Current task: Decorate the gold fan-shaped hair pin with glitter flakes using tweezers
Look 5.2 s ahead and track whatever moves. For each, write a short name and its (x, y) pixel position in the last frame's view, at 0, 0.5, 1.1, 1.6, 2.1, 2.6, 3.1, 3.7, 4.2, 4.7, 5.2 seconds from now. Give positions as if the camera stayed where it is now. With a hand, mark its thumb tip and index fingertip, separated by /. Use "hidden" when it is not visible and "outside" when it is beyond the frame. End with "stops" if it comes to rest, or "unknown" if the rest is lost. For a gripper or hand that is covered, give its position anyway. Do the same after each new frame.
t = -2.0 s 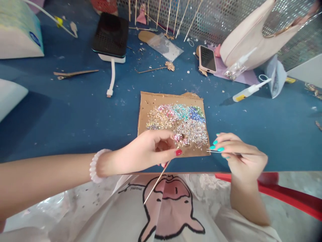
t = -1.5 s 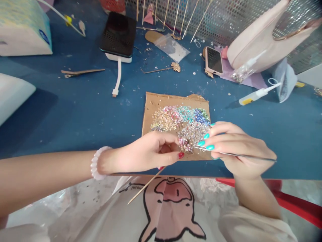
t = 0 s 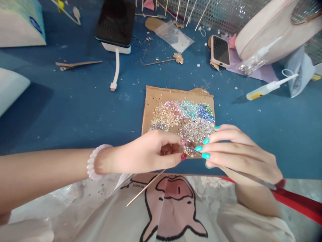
gold fan-shaped hair pin: (163, 171) (163, 171) (164, 170) (164, 170) (164, 170) (164, 170) (166, 170) stops
metal tweezers: (232, 169) (230, 175) (227, 179) (225, 180) (225, 180) (227, 181) (219, 183) (220, 184) (215, 185) (222, 181) (205, 181)
left hand: (185, 158)/(183, 163) (184, 157)/(179, 162) (184, 156)/(182, 161) (185, 157)/(180, 161) (184, 156)/(180, 161) (185, 155)/(179, 162) (185, 157)/(180, 161) (186, 156)/(184, 161) (187, 157)/(181, 162) (185, 157)/(177, 162) (186, 157)/(176, 161)
right hand: (205, 158)/(206, 161) (205, 162)/(205, 165) (204, 163)/(203, 165) (203, 163)/(203, 164) (204, 163)/(203, 164) (205, 165)/(204, 165) (203, 166)/(199, 165) (206, 167)/(199, 166) (202, 167)/(197, 167) (206, 176)/(201, 175) (199, 171)/(197, 174)

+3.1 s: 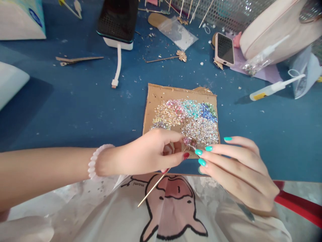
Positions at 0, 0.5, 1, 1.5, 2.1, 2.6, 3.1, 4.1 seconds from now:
metal tweezers: (222, 185) (223, 185) (218, 186) (225, 183) (208, 182) (203, 181) (203, 182) hidden
left hand: (188, 157)/(182, 161) (188, 157)/(186, 161) (189, 157)/(183, 162) (187, 157)/(179, 162) (188, 157)/(178, 161) (187, 158)/(179, 164) (187, 158)/(178, 164) (187, 158)/(176, 163)
right hand: (206, 167)/(202, 166) (208, 168)/(202, 167) (204, 168)/(199, 168) (208, 177)/(204, 176) (201, 172)/(199, 175) (197, 171)/(197, 173) (197, 171)/(197, 174) unknown

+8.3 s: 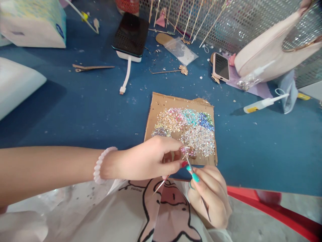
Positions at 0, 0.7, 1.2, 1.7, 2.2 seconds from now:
right hand: (191, 178)/(192, 180) (191, 177)/(192, 179) (193, 177)/(191, 179) (194, 177)/(194, 180) (199, 182)/(197, 182)

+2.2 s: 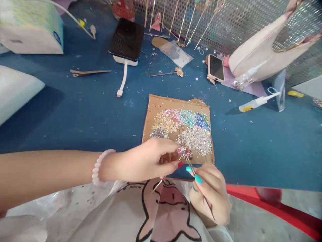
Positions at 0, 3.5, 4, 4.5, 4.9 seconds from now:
gold fan-shaped hair pin: (165, 177) (196, 164) (195, 163) (193, 160) (190, 159)
metal tweezers: (201, 187) (208, 188) (208, 189) (206, 188) (203, 187)
right hand: (196, 181)/(193, 180) (192, 172)/(192, 177) (194, 170)/(192, 176) (191, 169)/(192, 177) (188, 168)/(190, 176)

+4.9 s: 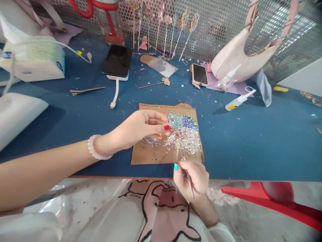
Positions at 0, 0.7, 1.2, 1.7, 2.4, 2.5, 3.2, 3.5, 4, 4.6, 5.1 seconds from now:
gold fan-shaped hair pin: (177, 157) (179, 153) (180, 153) (179, 153) (179, 153) (179, 154) (176, 155) (171, 152) (153, 159) (148, 163) (147, 161)
metal tweezers: (190, 182) (191, 177) (192, 177) (191, 178) (191, 178) (191, 178) (188, 180) (181, 174) (188, 170) (196, 159) (196, 162)
left hand: (169, 127)/(168, 124) (169, 135)/(171, 127) (169, 132)/(167, 134) (168, 139)/(166, 140) (171, 136)/(169, 142) (169, 134)/(169, 141) (160, 115)/(174, 126) (169, 139)/(183, 137) (160, 142)/(161, 149) (160, 147)/(156, 155) (161, 146)/(156, 151)
right hand: (176, 166)/(178, 173) (177, 162)/(178, 168) (178, 162)/(179, 168) (176, 163)/(177, 168) (177, 162)/(177, 168) (178, 162)/(177, 168) (174, 164)/(175, 170) (169, 161)/(170, 167) (185, 174)/(170, 149) (183, 155)/(180, 151) (184, 156)/(184, 147)

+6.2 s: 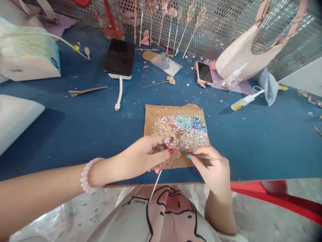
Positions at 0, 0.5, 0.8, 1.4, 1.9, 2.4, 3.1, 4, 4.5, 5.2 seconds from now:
metal tweezers: (203, 157) (201, 162) (200, 163) (206, 158) (205, 157) (206, 158) (213, 154) (205, 155) stops
right hand: (191, 155)/(193, 156) (190, 160)/(192, 161) (189, 161)/(190, 162) (193, 157)/(195, 157) (194, 155)/(195, 156) (194, 156)/(196, 158) (200, 154)/(202, 153) (195, 153)/(194, 154) (195, 155)/(193, 157) (194, 154)/(193, 155)

